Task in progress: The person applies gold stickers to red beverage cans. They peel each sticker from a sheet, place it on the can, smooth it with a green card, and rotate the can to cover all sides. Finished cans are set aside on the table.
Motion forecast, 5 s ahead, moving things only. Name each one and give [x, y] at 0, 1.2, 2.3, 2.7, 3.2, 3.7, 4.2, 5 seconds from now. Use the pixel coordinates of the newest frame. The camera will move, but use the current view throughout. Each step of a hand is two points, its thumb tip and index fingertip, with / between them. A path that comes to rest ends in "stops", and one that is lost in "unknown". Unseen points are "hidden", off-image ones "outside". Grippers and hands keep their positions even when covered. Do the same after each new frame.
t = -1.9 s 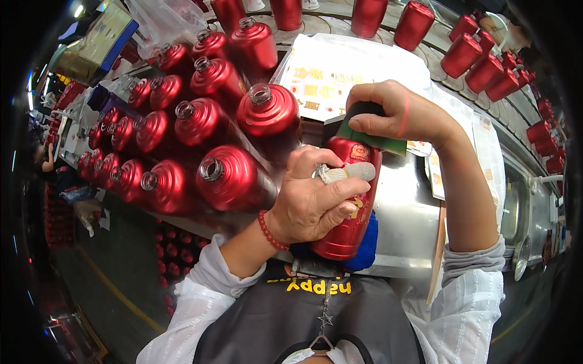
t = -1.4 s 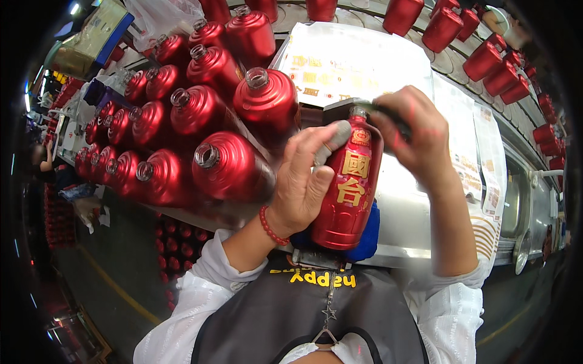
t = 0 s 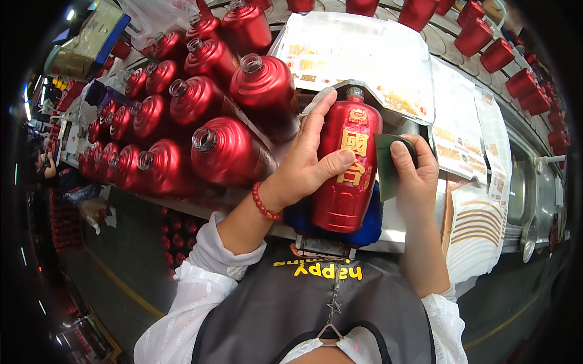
red bottle with gold characters: [347, 164] [348, 163] [350, 170] [347, 164] [340, 164] [343, 170] [359, 166] [350, 167]
green smoothing card: [392, 164] [363, 203] [401, 169] [396, 216] hidden hidden hidden hidden
gold patterned band sticker: hidden hidden hidden hidden [456, 139] [463, 138] [469, 124] [360, 195]
left hand: [353, 153]/[333, 98] [344, 226]/[317, 154] [359, 199]/[374, 145] [340, 232]/[322, 155] [335, 228]/[303, 156] [336, 232]/[308, 159] [357, 224]/[328, 154] [324, 182]/[321, 190]
right hand: [394, 142]/[390, 143] [362, 202]/[363, 185] [405, 153]/[404, 150] [396, 216]/[400, 197] [479, 144]/[477, 138] [478, 136]/[486, 138] [483, 108]/[495, 115] [405, 199]/[414, 206]

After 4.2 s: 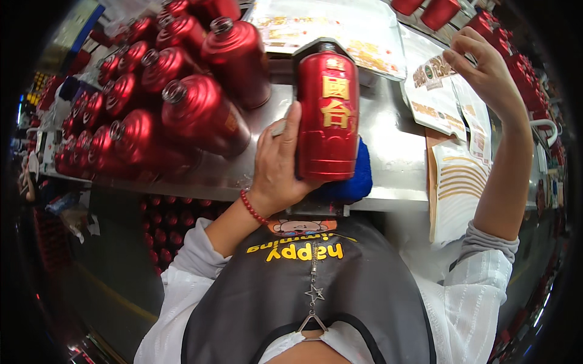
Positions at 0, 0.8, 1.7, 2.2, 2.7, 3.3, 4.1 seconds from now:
red bottle with gold characters: [327, 114] [316, 107] stops
green smoothing card: hidden hidden hidden hidden [371, 133] [359, 128] hidden
gold patterned band sticker: [434, 70] [331, 141] [327, 142] [325, 141] stops
left hand: [333, 175]/[295, 102] [293, 127]/[292, 139] [292, 135]/[286, 143] [294, 133]/[289, 140] [295, 128]/[278, 100] [314, 130]/[287, 87] [313, 134]/[286, 85]
right hand: [446, 55]/[460, 61] [378, 140]/[388, 149] [372, 140]/[380, 150] [365, 137]/[374, 146] [353, 131]/[358, 105] [337, 132]/[350, 92] [331, 144]/[347, 92]

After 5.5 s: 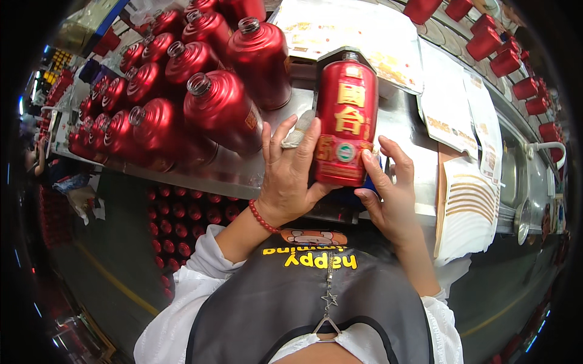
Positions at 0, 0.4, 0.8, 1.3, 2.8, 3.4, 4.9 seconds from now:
green smoothing card: hidden hidden [399, 162] [382, 165] [379, 180] [392, 153] [389, 148]
gold patterned band sticker: [345, 152] [332, 152] [333, 151] [333, 152] [346, 151] [339, 147] [342, 154]
left hand: [341, 183]/[320, 121] [344, 186]/[313, 118] [345, 187]/[312, 116] [339, 187]/[307, 119] [339, 187]/[355, 150] [346, 191]/[360, 185] [343, 134]/[344, 77]
right hand: [354, 191]/[362, 153] [358, 189]/[366, 154] [399, 154]/[407, 133] [383, 149]/[384, 148] [377, 163]/[374, 154] [396, 148]/[395, 139] [389, 132]/[390, 130]

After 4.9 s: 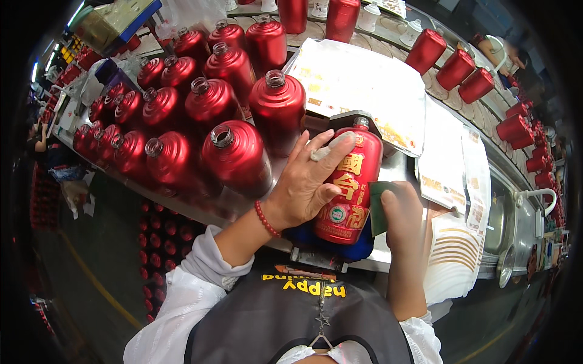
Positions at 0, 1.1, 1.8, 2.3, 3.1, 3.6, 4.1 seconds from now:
green smoothing card: [382, 206] [391, 190] [353, 243] [380, 220] [347, 214] hidden hidden
gold patterned band sticker: [340, 215] [340, 214] [346, 208] [348, 208] [341, 204] [338, 201] [334, 194]
left hand: [343, 197]/[351, 140] [332, 243]/[319, 164] [342, 238]/[326, 162] [336, 209]/[322, 157] [341, 236]/[327, 174] [327, 234]/[312, 176] [322, 226]/[305, 176]
right hand: [383, 191]/[384, 188] [388, 182]/[392, 176] [362, 239]/[365, 226] [389, 207]/[391, 189] [351, 197]/[349, 179] [445, 247]/[439, 235] [444, 270]/[445, 261]

